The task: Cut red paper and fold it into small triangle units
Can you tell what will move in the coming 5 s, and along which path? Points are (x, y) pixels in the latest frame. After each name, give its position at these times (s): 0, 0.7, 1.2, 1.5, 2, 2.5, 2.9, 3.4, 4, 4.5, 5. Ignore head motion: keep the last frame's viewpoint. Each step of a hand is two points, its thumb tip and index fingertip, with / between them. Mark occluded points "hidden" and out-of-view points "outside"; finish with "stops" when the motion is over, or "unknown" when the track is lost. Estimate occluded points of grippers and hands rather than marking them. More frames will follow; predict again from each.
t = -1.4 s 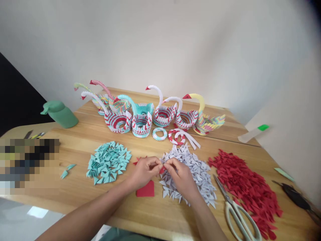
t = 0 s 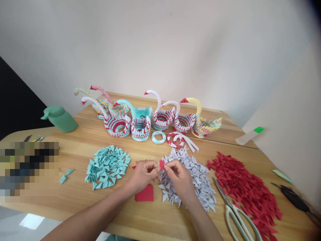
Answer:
small folded red paper piece: (161, 165) (167, 176) (163, 168) (160, 168) (160, 168) (159, 168) (157, 168) (159, 171) (160, 171) (163, 169) (164, 171)
left hand: (160, 171)/(159, 175) (164, 178)/(161, 185) (161, 165)/(163, 167) (161, 165)/(159, 169) (160, 165)/(158, 169) (161, 164)/(158, 170) (159, 163)/(157, 170) (161, 168)/(158, 173) (163, 171)/(161, 175) (162, 170)/(160, 176) (166, 174)/(164, 178)
right hand: (166, 166)/(166, 170) (166, 166)/(168, 177) (167, 168)/(164, 168) (166, 168)/(161, 163) (166, 165)/(162, 168) (163, 167)/(163, 172) (166, 169)/(162, 169) (165, 169)/(162, 173) (163, 170)/(162, 166) (165, 168)/(164, 170) (166, 167)/(167, 174)

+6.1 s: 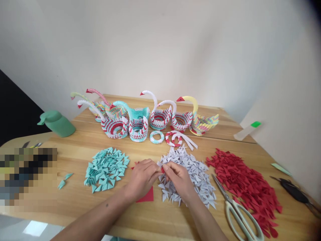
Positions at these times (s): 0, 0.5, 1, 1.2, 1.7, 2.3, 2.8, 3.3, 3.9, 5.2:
small folded red paper piece: (162, 169) (163, 168) (162, 166) (161, 167) (160, 171) (160, 166) (159, 167) (159, 164) (161, 165) (156, 167)
left hand: (162, 172)/(160, 176) (162, 168)/(157, 173) (161, 170)/(158, 175) (161, 170)/(159, 176) (162, 175)/(158, 181) (160, 165)/(157, 169) (161, 168)/(159, 168) (161, 167)/(159, 163) (158, 167)/(160, 169) (154, 169)/(161, 158)
right hand: (164, 165)/(166, 177) (166, 165)/(164, 176) (164, 166)/(164, 172) (165, 165)/(165, 172) (162, 167)/(164, 175) (161, 167)/(161, 172) (162, 166)/(161, 167) (162, 166)/(160, 165) stops

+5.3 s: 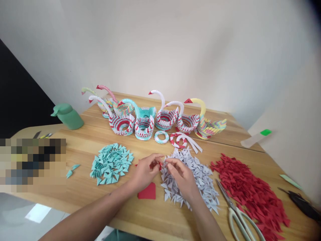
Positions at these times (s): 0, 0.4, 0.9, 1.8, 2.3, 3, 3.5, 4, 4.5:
small folded red paper piece: (160, 165) (163, 166) (162, 167) (164, 170) (163, 168) (165, 165) (165, 166) (163, 167) (162, 166)
left hand: (158, 166)/(164, 157) (159, 168)/(165, 159) (159, 171)/(166, 159) (162, 171)/(167, 161) (161, 169)/(167, 158) (162, 169)/(167, 159) (164, 170)/(168, 158) (164, 162)/(162, 167) (163, 160)/(161, 167)
right hand: (168, 166)/(165, 163) (168, 166)/(165, 168) (167, 171)/(165, 174) (166, 171)/(164, 173) (167, 168)/(165, 169) (168, 166)/(166, 166) (169, 166)/(167, 166) (167, 167)/(164, 166) (167, 166)/(163, 162)

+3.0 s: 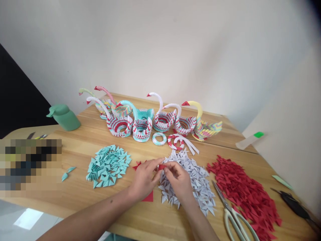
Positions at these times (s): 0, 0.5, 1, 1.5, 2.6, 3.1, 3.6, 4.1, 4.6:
left hand: (159, 171)/(164, 160) (161, 171)/(165, 160) (161, 163)/(159, 169) (161, 162)/(158, 169) (160, 164)/(159, 170) (162, 165)/(161, 174) (163, 171)/(165, 170) (161, 168)/(163, 170) (159, 167)/(157, 172)
right hand: (165, 167)/(164, 167) (166, 168)/(164, 167) (164, 169)/(161, 168) (165, 168)/(160, 164) (165, 169)/(161, 167) (165, 173)/(158, 163) (165, 169)/(163, 161) (163, 169)/(161, 162) (164, 167)/(160, 165)

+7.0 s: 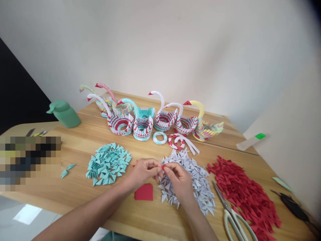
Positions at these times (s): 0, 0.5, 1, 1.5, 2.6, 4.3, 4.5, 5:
small folded red paper piece: (163, 167) (161, 169) (163, 167) (163, 166) (163, 167) (161, 166) (161, 169) (164, 175)
scissors with cream handles: (231, 214) (231, 214) (231, 214) (231, 214) (231, 214) hidden (224, 199) (178, 176)
left hand: (165, 169)/(162, 172) (163, 168)/(160, 173) (165, 171)/(163, 171) (164, 171)/(164, 170) (163, 169)/(164, 169) (160, 162)/(159, 165) (162, 164)/(160, 169) (165, 170)/(160, 175)

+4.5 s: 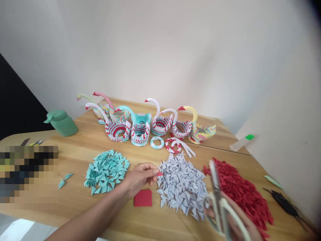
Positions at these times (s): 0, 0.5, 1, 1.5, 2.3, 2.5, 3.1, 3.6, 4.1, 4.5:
small folded red paper piece: (160, 174) (163, 179) (163, 182) (154, 165) (156, 168) (157, 170) (153, 165) (155, 167) (152, 163) (153, 166)
scissors with cream handles: (219, 201) (176, 180) (173, 177) (177, 192) (175, 197) (174, 197) (171, 195) stops
left hand: (160, 169)/(158, 174) (163, 175)/(159, 180) (164, 178)/(164, 181) (153, 162)/(156, 165) (156, 164)/(157, 168) (158, 165)/(158, 169) (152, 160)/(153, 164) (155, 163)/(156, 166) (151, 159)/(152, 163) (153, 161)/(154, 165)
right hand: (225, 213)/(214, 195) (170, 183)/(172, 170) (164, 181)/(168, 171) (173, 193)/(173, 178) (176, 201)/(170, 187) (174, 201)/(170, 185) (170, 201)/(167, 187) (172, 198)/(167, 184) stops

